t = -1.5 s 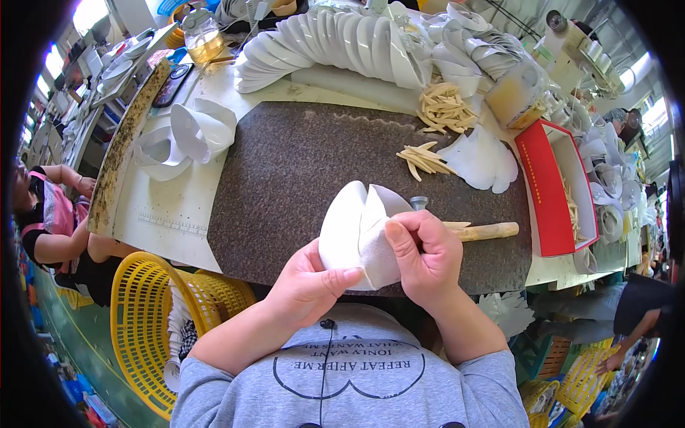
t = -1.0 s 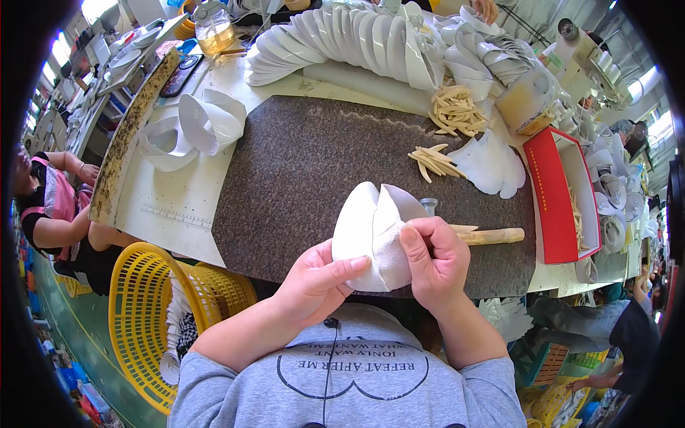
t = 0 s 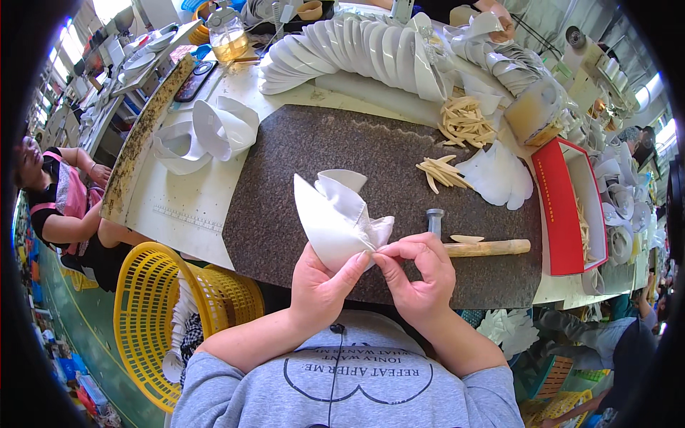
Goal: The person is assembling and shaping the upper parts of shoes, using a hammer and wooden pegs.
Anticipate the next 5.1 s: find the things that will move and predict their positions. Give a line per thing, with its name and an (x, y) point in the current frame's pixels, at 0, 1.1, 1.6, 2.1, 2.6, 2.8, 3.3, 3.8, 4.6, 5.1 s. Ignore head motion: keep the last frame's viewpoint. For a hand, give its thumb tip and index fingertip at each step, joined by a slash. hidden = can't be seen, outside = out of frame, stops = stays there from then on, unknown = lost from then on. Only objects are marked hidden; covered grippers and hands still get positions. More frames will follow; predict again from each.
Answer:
white shoe upper: (339, 219) (318, 229) (342, 237) (334, 237) (333, 236) (332, 234) (340, 226) (331, 224) (321, 207) (312, 201)
left hand: (360, 258)/(353, 232) (354, 268)/(359, 255) (357, 274)/(362, 256) (348, 267)/(353, 253) (351, 274)/(357, 250) (355, 271)/(362, 255) (355, 264)/(363, 249) (329, 262)/(328, 217) (329, 252)/(312, 204) (331, 253)/(315, 215)
right hand: (375, 261)/(387, 252) (359, 269)/(373, 218) (378, 267)/(387, 249) (388, 250)/(397, 245) (354, 290)/(360, 256) (355, 289)/(368, 264) (356, 283)/(368, 271) (354, 238)/(355, 233) (342, 256)/(352, 211) (344, 255)/(350, 215)

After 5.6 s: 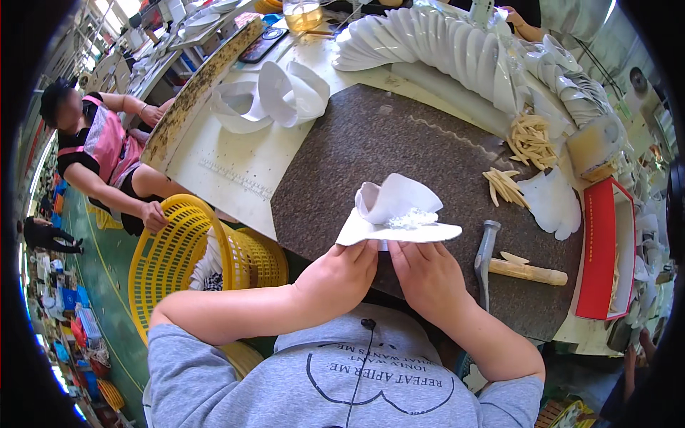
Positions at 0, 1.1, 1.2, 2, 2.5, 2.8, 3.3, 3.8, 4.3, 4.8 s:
white shoe upper: (396, 212) (387, 194) (386, 194) (393, 196) (389, 197) (387, 196) (374, 187) (370, 199) (376, 211) (382, 225)
left hand: (362, 273)/(368, 244) (360, 245)/(357, 231) (360, 246)/(360, 227) (358, 251)/(360, 229) (359, 248)/(363, 222) (358, 245)/(363, 221) (359, 243)/(370, 220) (358, 239)/(370, 211) (366, 230)/(379, 212) (372, 255)/(382, 220)
right hand: (398, 267)/(394, 240) (391, 247)/(384, 221) (390, 246)/(388, 222) (392, 242)/(389, 220) (386, 244)/(386, 222) (385, 249)/(384, 224) (413, 267)/(402, 257) (393, 222)/(391, 192) (413, 212)/(414, 211) (418, 223)/(418, 222)

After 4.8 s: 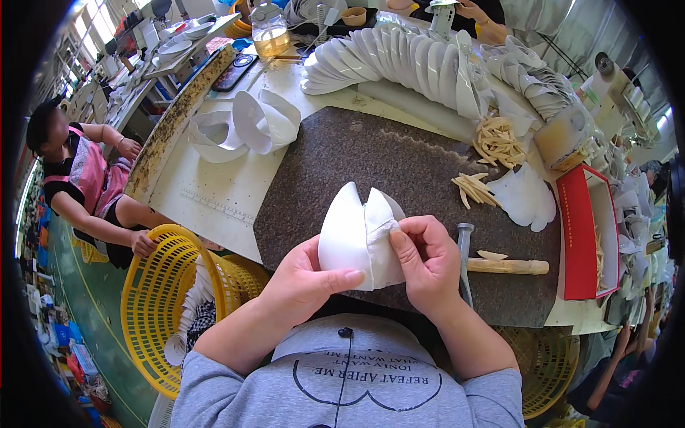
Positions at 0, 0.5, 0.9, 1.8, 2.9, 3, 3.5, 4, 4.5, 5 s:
white shoe upper: (361, 239) (347, 182) (370, 215) (374, 208) (371, 211) (366, 215) (342, 210) (368, 213) (350, 215) (349, 221)
hammer with wooden handle: (499, 265) (499, 265) (498, 269) (429, 252) (419, 255) (418, 256) (409, 250) (420, 247) (409, 254) (409, 260)
left hand: (354, 266)/(360, 234) (363, 238)/(366, 220) (354, 263)/(359, 232) (365, 265)/(363, 245) (361, 276)/(357, 255) (354, 279)/(352, 256) (347, 262)/(342, 247) (363, 269)/(359, 249) (351, 271)/(349, 254) (348, 274)/(346, 250)
right hand: (393, 233)/(394, 233) (422, 226)/(425, 206) (491, 280)/(489, 256) (410, 252)/(411, 234) (402, 254)/(401, 243) (401, 255)/(399, 242) (394, 244)/(393, 237) (408, 251)/(399, 236) (395, 250)/(395, 241) (393, 254)/(394, 246)

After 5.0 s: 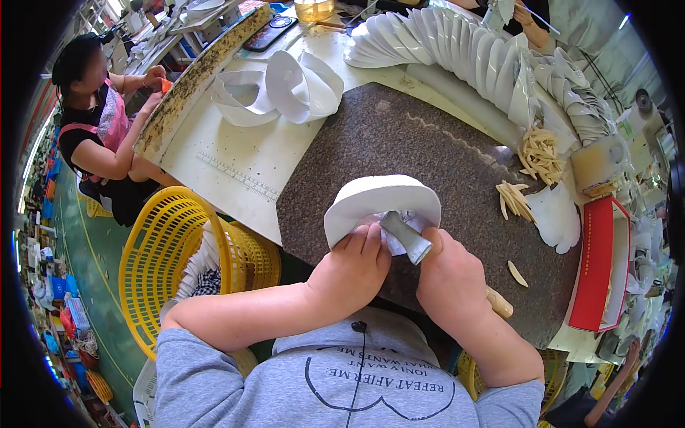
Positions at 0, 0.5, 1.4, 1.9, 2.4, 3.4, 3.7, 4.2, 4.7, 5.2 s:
white shoe upper: (382, 211) (377, 204) (376, 174) (416, 221) (411, 240) (384, 184) (417, 217) (419, 227) (419, 224) (421, 230)
hammer with wooden handle: (443, 264) (445, 255) (555, 293) (549, 309) stops
thin beige tapered strip: (517, 273) (517, 273) (517, 273) (517, 273) (517, 273) (517, 273) (499, 284) (391, 245) hidden hidden
left hand: (373, 267)/(375, 242) (378, 280)/(383, 251) (381, 231)/(388, 208) (387, 216)/(408, 186) (393, 269)/(402, 228) (382, 257)/(392, 240) (382, 278)/(398, 246) (381, 295)/(393, 267) (381, 298)/(391, 267) (384, 300)/(390, 270)
right hand: (425, 254)/(429, 247) (423, 253)/(424, 241) (550, 289)/(560, 282) (526, 288)/(541, 273) (445, 237)/(436, 239) (515, 273)/(523, 262) (504, 287)/(511, 281) (411, 250)/(413, 236) (404, 251)/(406, 240) (411, 250)/(409, 241)

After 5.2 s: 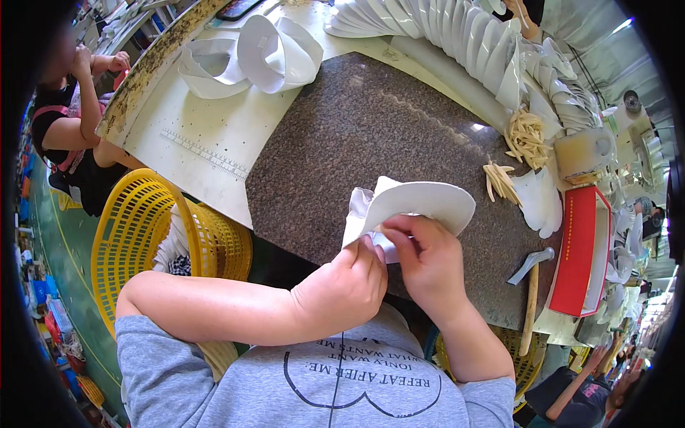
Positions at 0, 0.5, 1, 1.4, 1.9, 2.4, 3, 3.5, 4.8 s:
white shoe upper: (407, 211) (410, 213) (403, 215) (402, 216) (413, 222) (416, 216) (415, 219) (390, 204) (364, 212)
left hand: (366, 286)/(372, 254) (365, 287)/(371, 255) (360, 288)/(368, 258) (364, 287)/(370, 256) (367, 284)/(371, 262) (371, 277)/(384, 247) (364, 276)/(374, 244) (346, 286)/(360, 255) (343, 283)/(349, 252)
right hand: (396, 233)/(394, 223) (396, 241)/(392, 230) (383, 235)/(387, 230) (382, 234)/(389, 233) (399, 256)/(400, 243) (400, 248)/(405, 232) (405, 259)/(404, 234) (371, 241)/(372, 226) (369, 260)/(364, 231)

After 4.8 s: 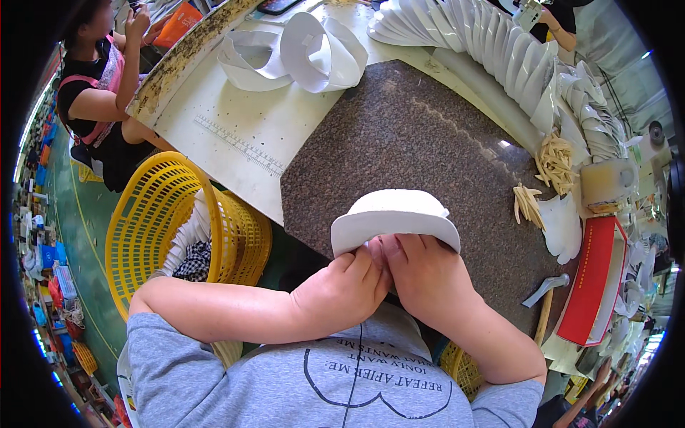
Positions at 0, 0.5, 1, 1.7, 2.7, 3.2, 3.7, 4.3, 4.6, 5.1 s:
white shoe upper: (395, 220) (442, 182) (497, 195) (500, 193) (488, 197) (472, 217) (464, 208) (435, 200) (428, 202) (430, 183)
left hand: (367, 288)/(376, 258) (371, 239)/(393, 227) (505, 186)/(495, 183) (499, 190)/(502, 178) (441, 253)/(458, 236) (409, 246)/(428, 248) (435, 258)/(460, 237) (411, 245)/(416, 237) (427, 254)/(418, 245) (446, 199)/(430, 211)
right hand: (395, 268)/(393, 239) (408, 246)/(408, 225) (488, 237)/(489, 199) (508, 237)/(505, 205) (471, 253)/(473, 215) (473, 261)/(459, 209) (462, 234)/(459, 203) (445, 232)/(444, 214) (438, 233)/(439, 214) (438, 248)/(463, 216)

